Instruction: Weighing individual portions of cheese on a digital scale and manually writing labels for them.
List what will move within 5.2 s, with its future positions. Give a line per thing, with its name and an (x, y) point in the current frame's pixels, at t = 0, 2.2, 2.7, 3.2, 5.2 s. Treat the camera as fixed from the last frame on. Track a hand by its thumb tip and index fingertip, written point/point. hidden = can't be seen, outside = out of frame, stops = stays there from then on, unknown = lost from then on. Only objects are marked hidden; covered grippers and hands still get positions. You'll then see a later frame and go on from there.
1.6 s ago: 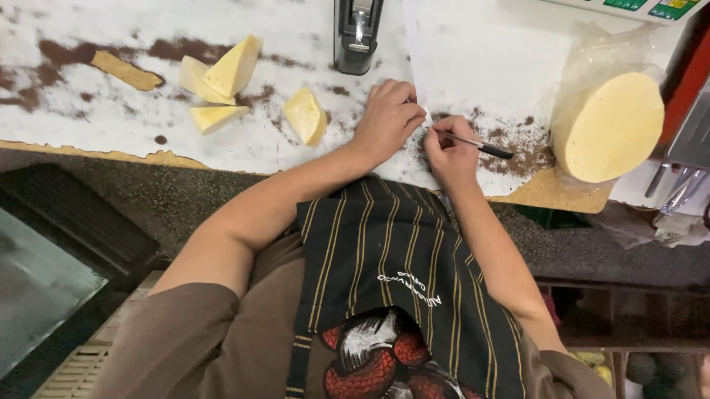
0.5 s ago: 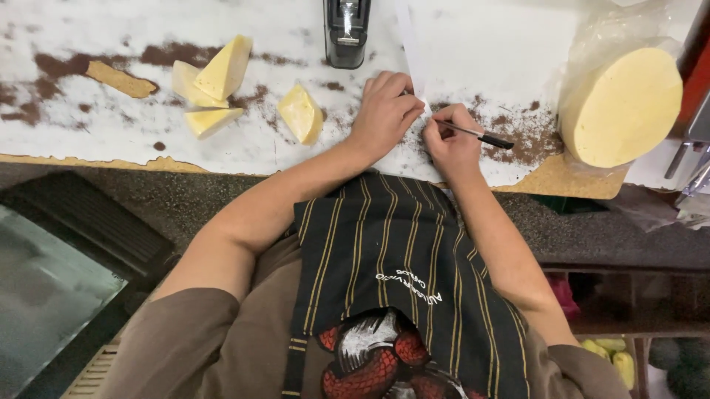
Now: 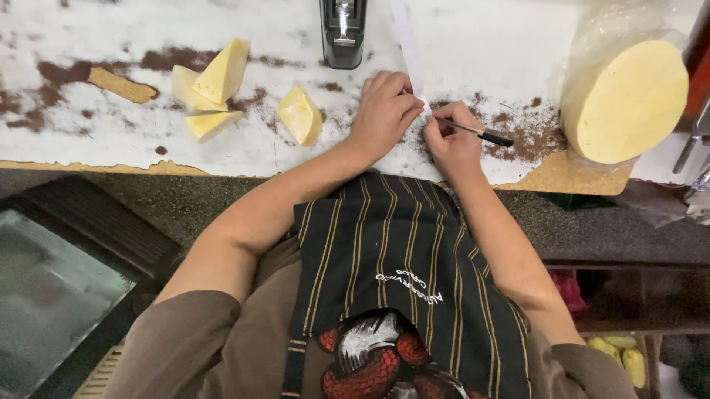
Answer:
ballpoint pen with black cap: (474, 131) hidden (456, 41) (311, 158) hidden
white label strip: (417, 78) (419, 112) (418, 117) (421, 112) (409, 95)
flat wrapped cheese wedge: hidden hidden outside (453, 17) (453, 17)

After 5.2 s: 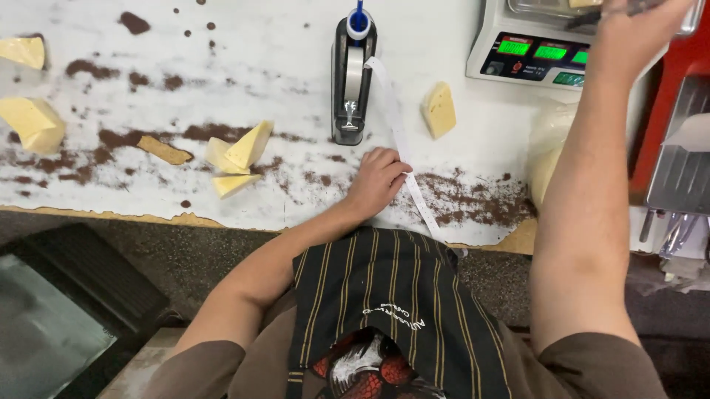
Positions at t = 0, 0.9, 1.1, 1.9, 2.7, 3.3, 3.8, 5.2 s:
ballpoint pen with black cap: hidden (552, 217) (490, 192) (452, 187) (447, 195) (447, 195) (449, 193) (452, 198)

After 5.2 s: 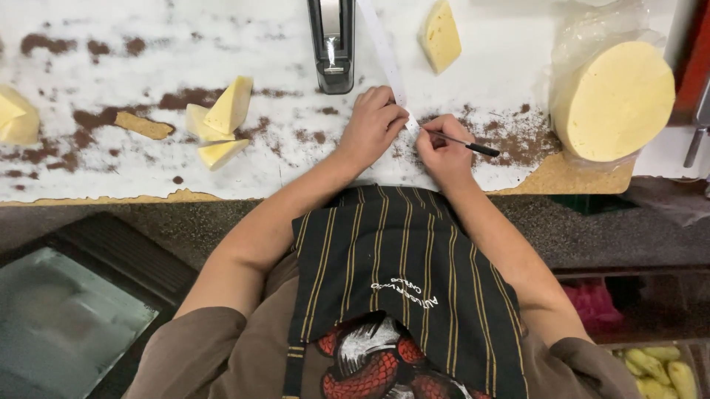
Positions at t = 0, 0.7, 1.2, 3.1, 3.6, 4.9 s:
ballpoint pen with black cap: (460, 142) (457, 140) (458, 139) hidden (446, 58) (290, 108)
white label strip: (404, 105) (404, 106) (404, 107) (403, 110) (399, 108) (378, 31)
tall wrapped cheese wedge: (229, 106) (229, 106) (229, 106) (229, 106) (229, 106) (250, 68)
left hand: (407, 118)/(404, 118) (407, 118)/(404, 119) (407, 117)/(405, 118) (406, 121)/(407, 109) (405, 124)/(403, 116) (409, 115)/(414, 93)

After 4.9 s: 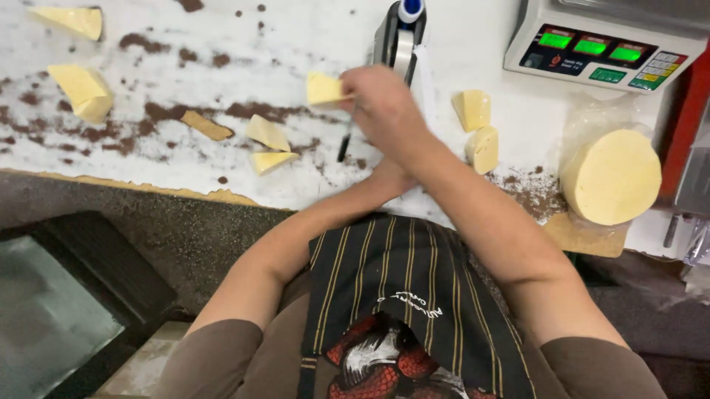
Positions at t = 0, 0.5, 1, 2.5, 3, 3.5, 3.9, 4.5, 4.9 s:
ballpoint pen with black cap: (351, 127) hidden hidden (511, 186) (478, 177) (470, 187) stops
white label strip: (425, 83) (428, 158) (428, 156) (431, 154) (430, 145) stops
left hand: (440, 156)/(447, 138) (430, 166)/(431, 160) (429, 162)/(430, 157) (432, 161)/(437, 155) (432, 162)/(429, 161) stops

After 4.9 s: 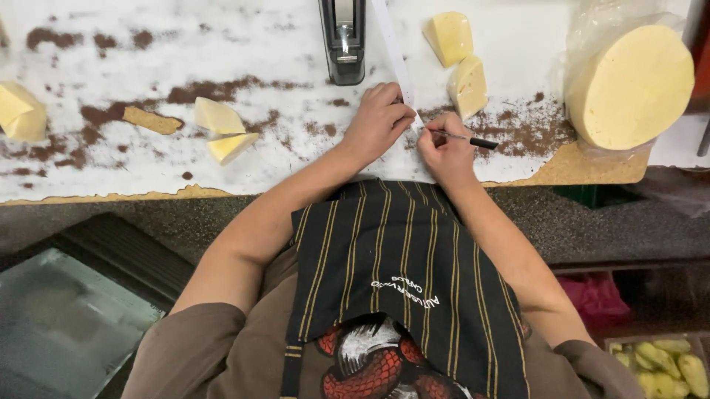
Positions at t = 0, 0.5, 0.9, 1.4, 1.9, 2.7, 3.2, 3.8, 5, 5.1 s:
ballpoint pen with black cap: (460, 137) (461, 139) (461, 137) (464, 136) (464, 136) (476, 137) (472, 139) (476, 140) hidden hidden
white label strip: (409, 100) (410, 102) (411, 101) (410, 101) (410, 101) (410, 101) (410, 100) (410, 102) (404, 86) (405, 88)
left hand: (414, 117)/(410, 118) (414, 118)/(410, 118) (414, 116)/(411, 118) (414, 117)/(411, 117) (414, 116)/(411, 117) (414, 118)/(411, 118) (414, 116)/(411, 117) (413, 116)/(411, 117) (414, 114)/(416, 104) (414, 119)/(415, 105)
right hand: (423, 127)/(428, 127) (425, 126)/(429, 126) (426, 127)/(430, 127) (428, 126)/(432, 125) (428, 123)/(431, 122) (434, 128)/(440, 126) (432, 129)/(436, 127) (436, 129)/(439, 128) (431, 141)/(435, 116) (430, 142)/(433, 118)

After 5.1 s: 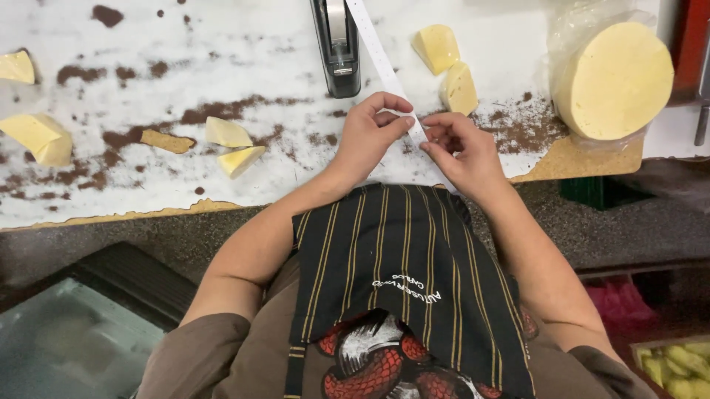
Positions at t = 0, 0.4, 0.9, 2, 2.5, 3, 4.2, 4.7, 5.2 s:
white label strip: (398, 95) (392, 93) (398, 97) (377, 78) (370, 86) (378, 87) (379, 93) (371, 87) (368, 94)
left hand: (409, 123)/(410, 110) (408, 133)/(409, 117) (415, 132)/(413, 121) (401, 120)/(399, 106) (399, 122)/(395, 109) (398, 124)/(398, 112) (392, 143)/(387, 115) (385, 135)/(378, 106) (383, 131)/(378, 103)
right hand: (426, 144)/(427, 121) (416, 141)/(409, 136) (427, 148)/(424, 147) unknown

